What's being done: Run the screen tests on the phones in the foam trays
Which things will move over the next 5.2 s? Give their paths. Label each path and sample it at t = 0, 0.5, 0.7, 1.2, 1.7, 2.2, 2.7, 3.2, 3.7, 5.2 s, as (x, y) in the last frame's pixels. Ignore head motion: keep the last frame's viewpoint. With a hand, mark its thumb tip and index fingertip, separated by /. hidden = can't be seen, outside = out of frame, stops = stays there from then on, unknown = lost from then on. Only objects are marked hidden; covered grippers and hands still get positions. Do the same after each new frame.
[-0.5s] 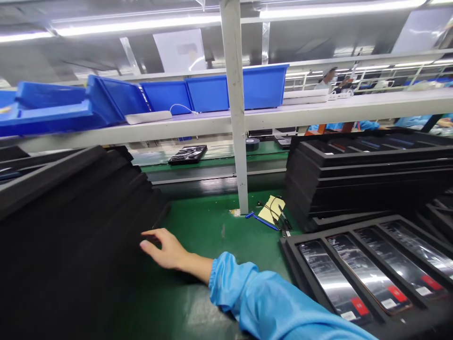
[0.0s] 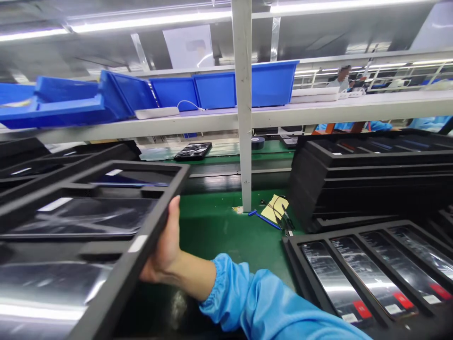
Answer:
black foam four-slot tray: (78, 236) (184, 236) (200, 248) (210, 250) (207, 250) (225, 248) (220, 264) (218, 261) (217, 269) (217, 269)
blue-edged smartphone: (131, 178) (196, 185) (199, 199) (202, 204) (201, 206) (193, 216) (164, 277) (167, 262) (161, 269) (161, 269)
black smartphone: (85, 216) (194, 203) (201, 219) (208, 230) (205, 234) (210, 236) (203, 268) (201, 264) stops
black smartphone: (42, 295) (186, 229) (201, 246) (209, 258) (205, 262) (229, 251) (229, 256) (230, 253) (228, 260) (228, 260)
black smartphone: hidden (172, 280) (199, 295) (211, 295) (214, 292) (254, 272) (246, 225) (255, 235) (257, 253) (257, 253)
right hand: (177, 198)/(107, 211) (221, 188)/(202, 196) (220, 198)/(208, 208) (222, 204)/(212, 215) (215, 206)/(222, 203) (208, 210)/(208, 206) (191, 230)/(191, 224) (238, 230)/(248, 222) (246, 249)/(257, 239) (247, 266)/(254, 255)

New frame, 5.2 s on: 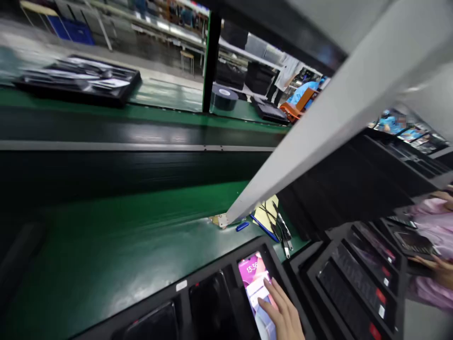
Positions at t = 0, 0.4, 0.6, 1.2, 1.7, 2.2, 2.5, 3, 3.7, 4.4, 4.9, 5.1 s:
right hand: (258, 328)/(260, 299) (253, 339)/(256, 304) outside/(252, 313) outside/(228, 335) outside outside/(277, 317) outside/(259, 305) outside/(204, 316) (276, 323)/(267, 288) (257, 334)/(248, 292) outside outside/(283, 335)

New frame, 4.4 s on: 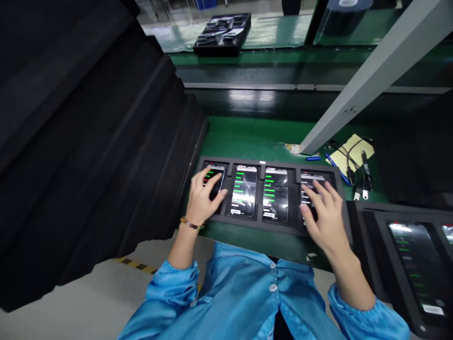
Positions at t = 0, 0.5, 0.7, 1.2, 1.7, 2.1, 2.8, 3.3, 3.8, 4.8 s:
left hand: (227, 190)/(224, 175) (233, 231)/(239, 214) (215, 206)/(219, 196) (244, 206)/(243, 189) (245, 205)/(242, 187) (244, 207)/(242, 187) (245, 198)/(244, 182) (239, 202)/(240, 188) (241, 185)/(241, 173) (213, 184)/(204, 175)
right hand: (300, 206)/(301, 186) (295, 248)/(288, 227) (326, 230)/(320, 215) (283, 211)/(279, 198) (281, 209)/(278, 196) (281, 205)/(279, 193) (282, 198)/(277, 189) (293, 210)/(286, 196) (290, 197)/(285, 185) (327, 209)/(325, 197)

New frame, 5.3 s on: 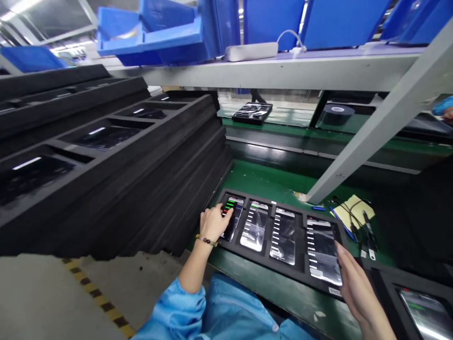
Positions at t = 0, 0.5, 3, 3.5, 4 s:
left hand: (230, 210)/(222, 206) (233, 207)/(224, 213) (269, 220)/(257, 212) (265, 219)/(256, 214) (259, 224)/(251, 217)
right hand: (338, 246)/(328, 240) (341, 261)/(339, 251) unknown

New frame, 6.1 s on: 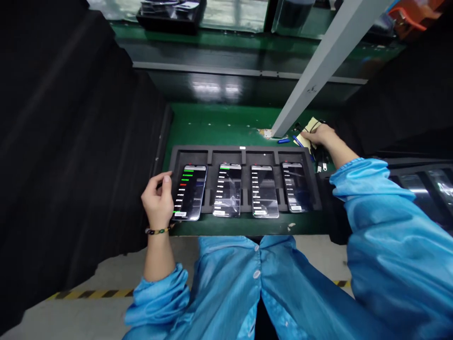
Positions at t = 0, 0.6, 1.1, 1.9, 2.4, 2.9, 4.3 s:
black cable bundle: (322, 157) (324, 185) (328, 229) (352, 243) (348, 245) (333, 232) (331, 231)
left hand: (168, 177)/(171, 174) (168, 177)/(171, 175) (302, 246)/(301, 222) (326, 238)/(321, 243) (336, 260)/(321, 257) (297, 185)/(293, 167) (290, 167)/(283, 157)

